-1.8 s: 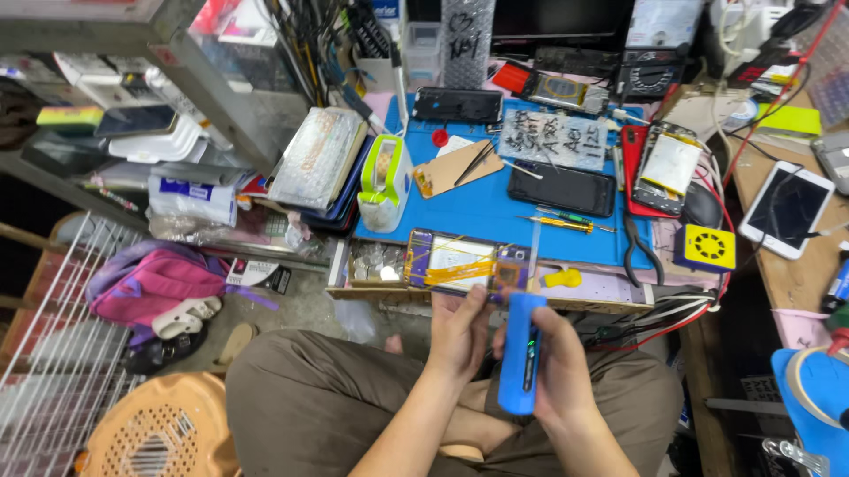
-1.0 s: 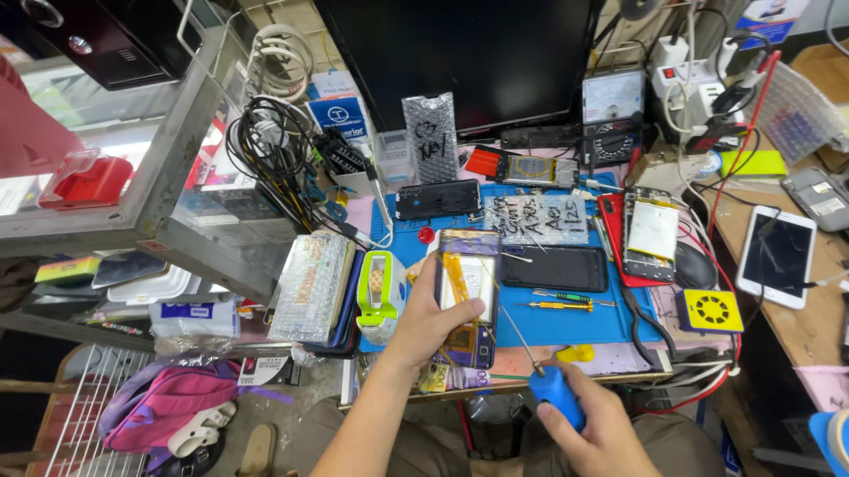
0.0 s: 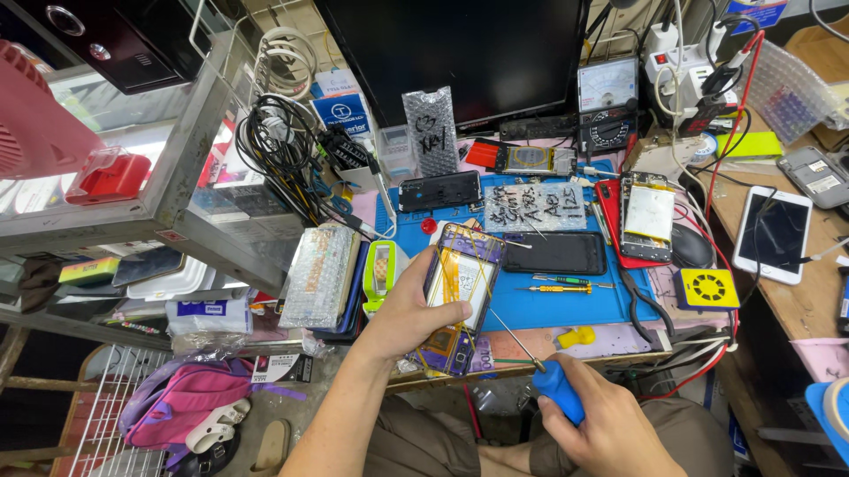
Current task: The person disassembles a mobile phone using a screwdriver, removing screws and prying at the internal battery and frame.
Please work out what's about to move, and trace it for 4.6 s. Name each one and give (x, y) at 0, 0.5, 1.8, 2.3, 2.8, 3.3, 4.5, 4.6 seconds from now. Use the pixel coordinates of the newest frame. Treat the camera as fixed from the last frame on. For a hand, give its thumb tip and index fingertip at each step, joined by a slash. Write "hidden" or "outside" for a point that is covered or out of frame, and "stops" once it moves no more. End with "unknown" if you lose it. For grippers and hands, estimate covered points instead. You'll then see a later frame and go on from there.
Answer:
opened purple phone with rubber bands: (458, 298) (460, 299) (450, 329) (446, 335) (442, 338) (441, 350) stops
blue electric screwdriver: (557, 390) (563, 384) (567, 371) (565, 383) stops
left hand: (469, 308)/(463, 250) (472, 310)/(461, 248) (459, 345)/(455, 278) (455, 351)/(449, 283) (449, 355)/(446, 285) (447, 367)/(446, 295) (443, 370)/(439, 293) (445, 370)/(447, 303)
right hand: (545, 403)/(556, 350) (550, 399)/(557, 347) (553, 385)/(563, 344) (547, 395)/(560, 349) (542, 402)/(551, 354) stops

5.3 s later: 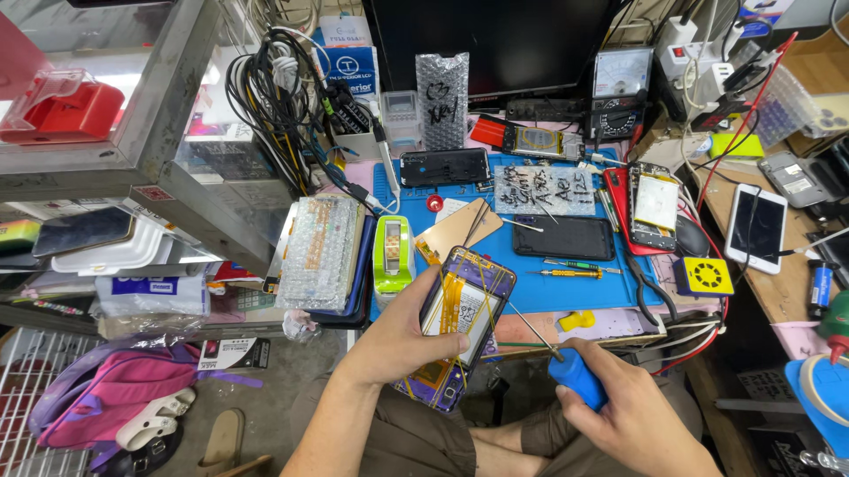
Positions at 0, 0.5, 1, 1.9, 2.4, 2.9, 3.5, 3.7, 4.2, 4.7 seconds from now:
blue electric screwdriver: (576, 376) (570, 385) (571, 392) (569, 400) (571, 397) (564, 399) (567, 401) (560, 408) (564, 409) (566, 404)
right hand: (564, 393)/(564, 340) (557, 404)/(557, 349) (560, 410)/(563, 359) (558, 418)/(561, 367) (560, 415)/(562, 364) (549, 416)/(549, 364) (555, 417)/(555, 370) (547, 426)/(544, 372) (552, 426)/(549, 372) (557, 423)/(551, 370)

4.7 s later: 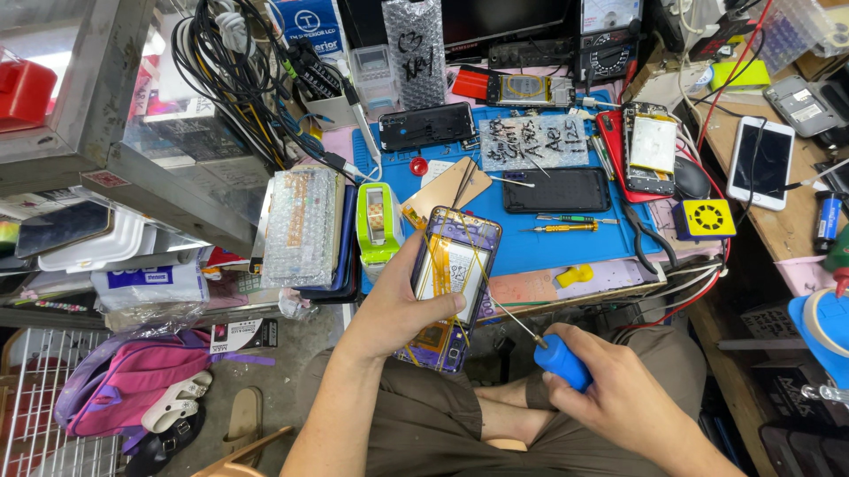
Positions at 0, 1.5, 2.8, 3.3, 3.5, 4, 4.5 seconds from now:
opened purple phone with rubber bands: (451, 288) (449, 290) (445, 285) (445, 284) (445, 283) (444, 279) (441, 273)
blue electric screwdriver: (561, 362) (558, 375) (554, 387) (555, 384) (551, 389) (555, 385) (555, 378)
left hand: (462, 302)/(451, 225) (460, 305)/(446, 229) (458, 300)/(437, 223) (460, 298)/(439, 223) (460, 298)/(440, 222) (461, 290)/(442, 223) (457, 281)/(434, 220)
right hand: (552, 381)/(545, 329) (548, 398)/(540, 342) (545, 409)/(539, 357) (546, 406)/(540, 355) (544, 411)/(533, 354) (545, 405)/(534, 353) (547, 396)/(539, 356)

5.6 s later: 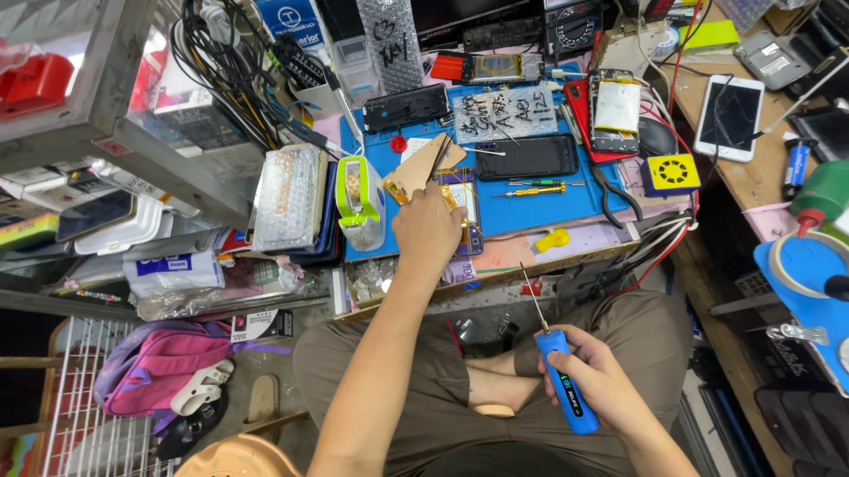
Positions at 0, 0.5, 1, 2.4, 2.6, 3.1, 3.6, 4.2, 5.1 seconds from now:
opened purple phone with rubber bands: (459, 212) (443, 225) (443, 225) (448, 210) (447, 211) (419, 168) stops
blue electric screwdriver: (564, 375) outside outside (527, 238) (516, 184) (498, 281) (501, 304) (500, 299) (495, 295)
left hand: (463, 214)/(434, 202) (448, 430)/(433, 427) (296, 401)/(298, 391) (462, 207)/(418, 193) (457, 208)/(435, 208) (412, 161)/(408, 147) (428, 172)/(407, 149) stops
right hand: (550, 357)/(537, 338) outside/(533, 469) outside (520, 232)/(511, 206) (518, 166)/(504, 150) (492, 271)/(484, 254) (488, 300)/(487, 281) (487, 295)/(485, 275) (483, 292)/(481, 273)

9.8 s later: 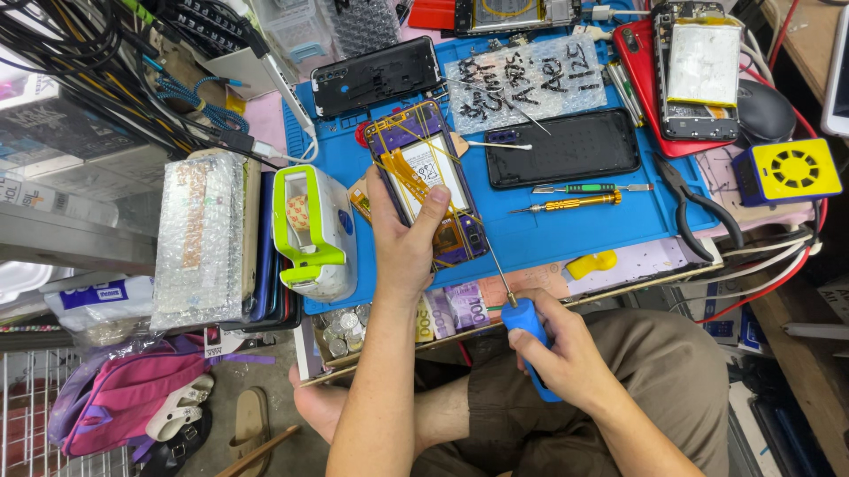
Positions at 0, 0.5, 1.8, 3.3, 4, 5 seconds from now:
blue electric screwdriver: (531, 342) (529, 339) (532, 346) (529, 346) (537, 351) (545, 352)
right hand: (513, 334)/(507, 308) (514, 328)/(508, 305) (515, 339)/(509, 311) (515, 338)/(507, 308) (524, 343)/(522, 312) (528, 349)/(530, 318)

